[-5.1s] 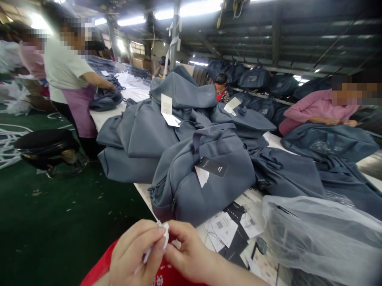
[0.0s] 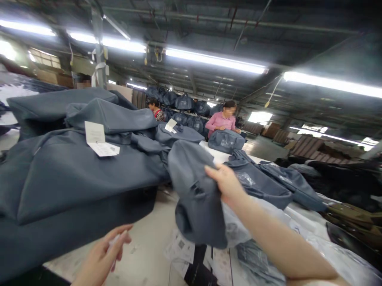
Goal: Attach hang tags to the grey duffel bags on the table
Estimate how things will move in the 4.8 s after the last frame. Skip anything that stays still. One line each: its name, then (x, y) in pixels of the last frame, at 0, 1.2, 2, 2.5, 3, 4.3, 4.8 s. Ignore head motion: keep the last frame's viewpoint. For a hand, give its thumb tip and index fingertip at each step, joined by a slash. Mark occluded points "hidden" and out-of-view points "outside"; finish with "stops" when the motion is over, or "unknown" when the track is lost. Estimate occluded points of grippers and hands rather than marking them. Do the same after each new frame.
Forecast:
grey duffel bag: (197, 193) (164, 198) stops
black and white hang tag set: hidden hidden hidden hidden (206, 225) (211, 256) (208, 256)
crumpled white tissue paper: hidden (110, 217) (147, 259) (71, 285) hidden (146, 244) (152, 243)
right hand: (204, 169)/(205, 170) (161, 254)/(155, 241) (154, 264)/(146, 263) (178, 234)/(176, 234) (201, 245)/(200, 242) (208, 242)/(207, 239) (205, 241)/(207, 237)

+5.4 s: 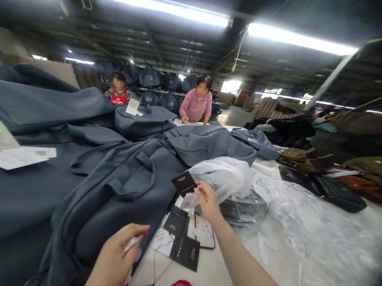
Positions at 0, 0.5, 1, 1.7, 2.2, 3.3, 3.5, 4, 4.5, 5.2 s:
black and white hang tag set: (185, 186) (174, 198) (170, 211) (164, 222) (161, 224) (175, 240) (171, 246) (163, 249) (154, 258) (160, 269)
crumpled white tissue paper: (131, 244) (145, 236) (158, 228) hidden hidden (158, 256) (152, 258) (149, 262) (139, 270) (131, 280)
left hand: (139, 237)/(147, 231) (173, 226)/(168, 194) (161, 221)/(164, 202) (159, 233)/(155, 213) (162, 235)/(158, 215) (168, 236)/(169, 240) (159, 242)/(161, 240) (166, 239)/(160, 240) (156, 244)/(150, 248) (153, 243)/(150, 254)
right hand: (197, 190)/(196, 194) (187, 197)/(187, 200) (183, 198)/(180, 196) (181, 196)/(179, 201) (178, 194)/(176, 200) (170, 204)/(171, 208) (169, 208)/(169, 211) (165, 199)/(167, 203) (155, 229)/(150, 228) (155, 236)/(149, 241)

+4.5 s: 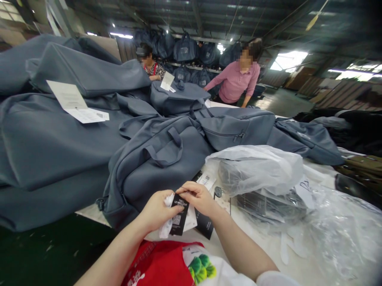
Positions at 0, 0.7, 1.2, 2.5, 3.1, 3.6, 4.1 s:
grey duffel bag: (155, 165) (155, 165) (155, 165) (156, 175) (166, 158) (166, 153) hidden
black and white hang tag set: (180, 214) (186, 224) (182, 235) (113, 165) (135, 165) (148, 156) (154, 158)
crumpled white tissue paper: (167, 218) (162, 223) (163, 230) (76, 168) hidden hidden hidden
left hand: (181, 206)/(176, 207) (180, 204)/(176, 211) (182, 216)/(183, 211) (114, 144)/(119, 148) (146, 148)/(143, 147) unknown
right hand: (181, 194)/(177, 191) (181, 199)/(176, 201) (195, 175)/(188, 177) (156, 133)/(153, 130) (143, 137)/(146, 140) (157, 149)/(159, 150) (151, 158)/(154, 154)

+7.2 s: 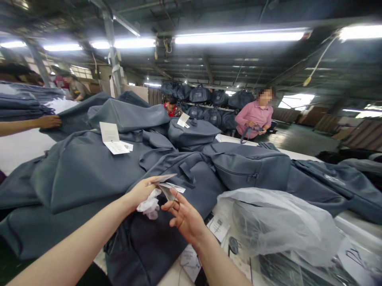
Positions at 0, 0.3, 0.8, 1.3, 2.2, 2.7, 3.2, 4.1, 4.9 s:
grey duffel bag: (161, 214) (161, 214) (161, 214) (161, 214) (161, 214) (173, 211) (165, 216) hidden (165, 214)
black and white hang tag set: (169, 188) (171, 195) (174, 200) (171, 202) (172, 191) (170, 194) (169, 187) (172, 199) (169, 204)
crumpled white tissue paper: (150, 205) (148, 211) (146, 218) (149, 228) (150, 218) (152, 215) (140, 195) hidden (137, 185)
left hand: (161, 186)/(166, 179) (157, 192)/(168, 188) (166, 196)/(170, 189) (171, 201)/(171, 200) (163, 195)/(171, 180) (167, 191)/(174, 183) (162, 186)/(165, 171) unknown
right hand: (180, 206)/(172, 191) (188, 200)/(176, 192) (195, 215)/(185, 195) (180, 228)/(176, 212) (184, 185)/(179, 180) (168, 191)/(168, 189) (169, 184)/(170, 183) (173, 195)/(172, 195) (172, 209)/(175, 207)

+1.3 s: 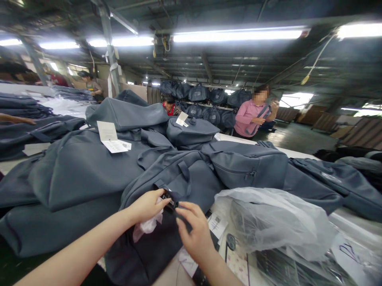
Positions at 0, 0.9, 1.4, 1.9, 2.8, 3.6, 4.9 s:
grey duffel bag: (164, 211) (164, 211) (170, 208) (162, 213) hidden (163, 212) (161, 197)
black and white hang tag set: (169, 199) (170, 188) (168, 191) (167, 185) (171, 197) (167, 202) (169, 192)
crumpled white tissue paper: (147, 225) (148, 215) (150, 212) (138, 193) hidden (135, 183) (142, 254)
left hand: (169, 199)/(169, 198) (161, 193)/(169, 178) (165, 188)/(172, 181) (160, 183)/(163, 169) unknown
right hand: (177, 224)/(174, 208) (182, 183)/(178, 177) (166, 188)/(166, 187) (167, 182)/(168, 181) (171, 193)/(170, 193) (170, 206)/(173, 205) (146, 248)/(147, 268)

